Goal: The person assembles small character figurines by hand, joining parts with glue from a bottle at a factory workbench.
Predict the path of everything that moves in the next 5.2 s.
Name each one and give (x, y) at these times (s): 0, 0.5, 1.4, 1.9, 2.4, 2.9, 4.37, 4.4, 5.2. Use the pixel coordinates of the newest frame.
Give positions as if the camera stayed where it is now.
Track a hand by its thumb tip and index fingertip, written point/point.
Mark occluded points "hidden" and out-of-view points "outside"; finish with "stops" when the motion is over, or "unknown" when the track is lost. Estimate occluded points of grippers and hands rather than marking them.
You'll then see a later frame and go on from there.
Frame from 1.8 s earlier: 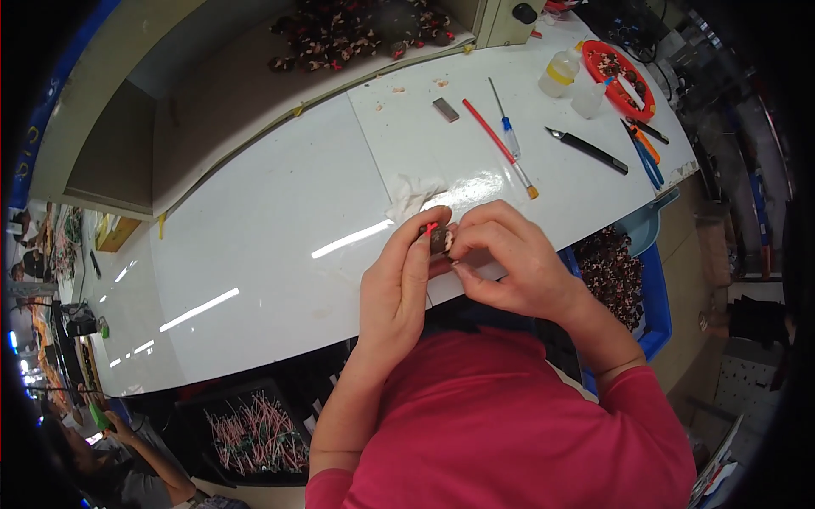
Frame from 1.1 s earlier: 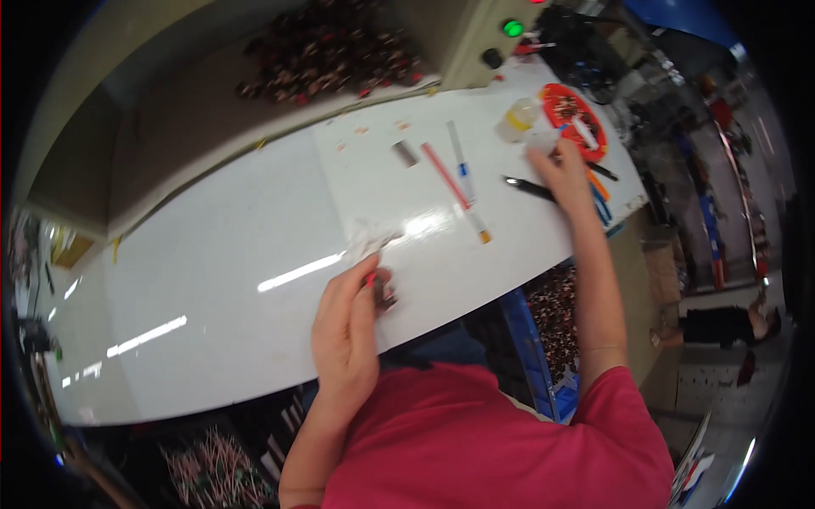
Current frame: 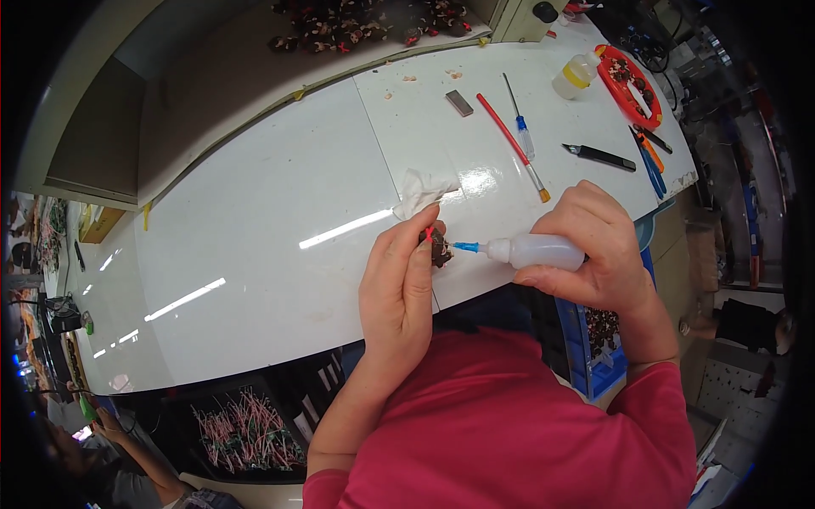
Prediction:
brown monkey figurine with red bow: (438, 248) (440, 247) (432, 245) (436, 246) (439, 245) (439, 243) (457, 257) (459, 260) (462, 268)
clear glue bottle with blue needle tip: (535, 252) (533, 254) (614, 195) (542, 257) (532, 257) (532, 253) (597, 112) stops
left hand: (417, 247)/(427, 208) (423, 247)/(432, 210) (412, 244)/(421, 206) (417, 247)/(426, 201) (423, 247)/(428, 202) (419, 244)/(428, 200) (458, 275)/(438, 241) (459, 276)/(437, 237) (462, 284)/(431, 208)
right hand: (517, 288)/(541, 238) (517, 284)/(543, 241) (607, 205)/(605, 173) (524, 278)/(551, 249) (516, 280)/(545, 248) (518, 273)/(547, 246) (475, 239)/(463, 231) (476, 240)/(464, 232) (475, 255)/(467, 248)

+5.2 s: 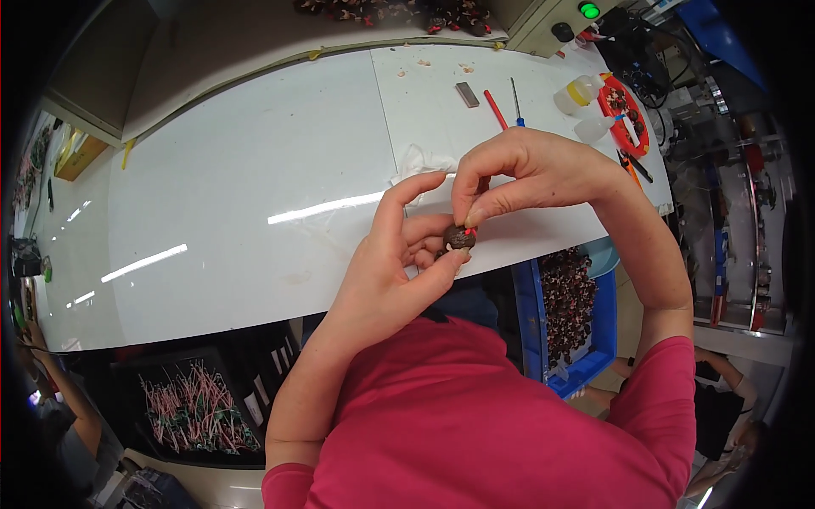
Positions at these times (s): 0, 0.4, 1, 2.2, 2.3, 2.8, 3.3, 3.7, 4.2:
brown monkey figurine with red bow: (458, 239) (457, 241) (454, 245) (448, 248) (449, 247) (453, 248) (449, 238) (443, 225) (444, 221)
left hand: (456, 256)/(434, 178) (455, 258)/(431, 179) (456, 262)/(431, 180) (455, 262)/(429, 183) (454, 262)/(429, 183) (456, 264)/(431, 185) (453, 258)/(436, 185) (434, 236)/(424, 201) (433, 232)/(416, 195)
right hand: (475, 225)/(467, 219) (473, 225)/(465, 223) (474, 234)/(468, 225) (472, 243)/(465, 230) (471, 243)/(464, 230) (474, 238)/(465, 230) (471, 223)/(464, 209) (453, 239)/(466, 203) (453, 240)/(463, 203)

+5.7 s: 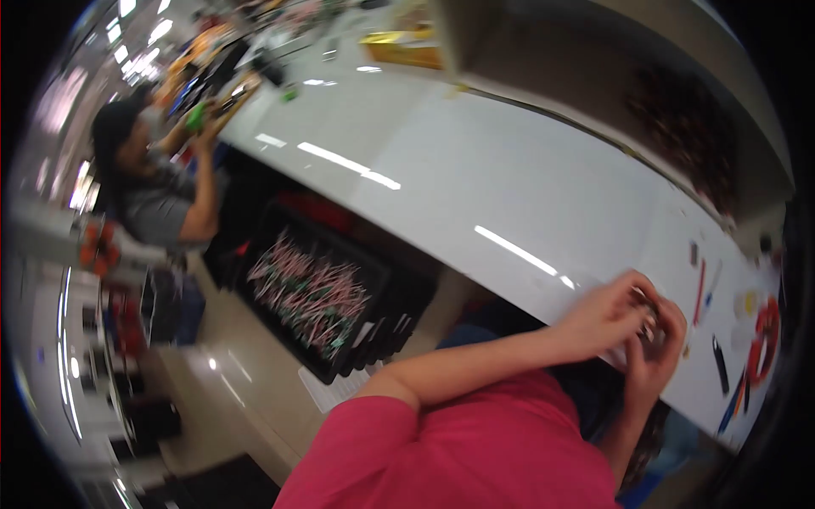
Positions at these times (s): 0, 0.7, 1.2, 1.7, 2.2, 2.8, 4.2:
brown monkey figurine with red bow: (625, 96) (625, 96) (625, 96) (609, 90) (640, 307) (637, 315) (635, 311)
left hand: (642, 311)/(650, 296) (634, 318)/(636, 329) (633, 116)/(630, 106) (625, 111)/(617, 97) (635, 318)/(646, 294) (627, 313)/(648, 286) (633, 335)/(650, 285)
right hand: (627, 332)/(659, 309) (712, 438)/(726, 426) (632, 331)/(639, 329) (647, 321)/(657, 322) (636, 334)/(657, 310) (619, 337)/(647, 320) (640, 340)/(658, 318)

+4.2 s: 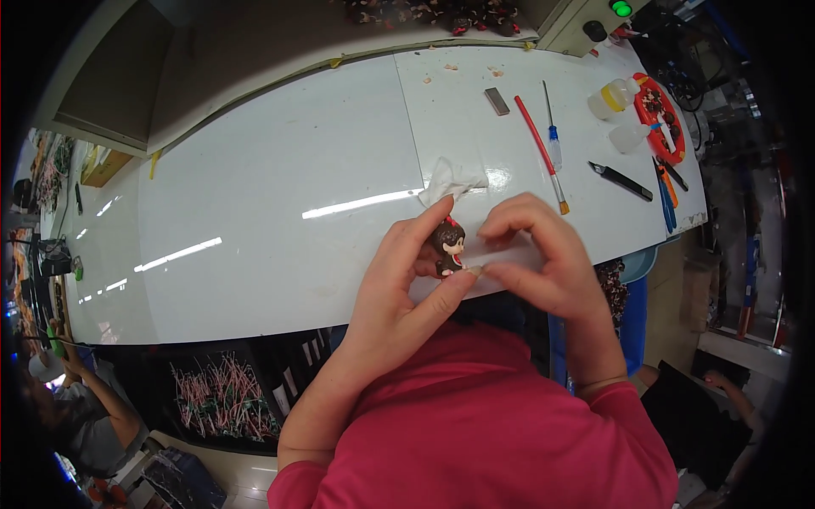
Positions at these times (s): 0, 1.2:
brown monkey figurine with red bow: (448, 247) (456, 264)
left hand: (466, 275)/(448, 201) (474, 290)/(463, 225)
right hand: (483, 269)/(486, 233) (490, 259)/(468, 239)

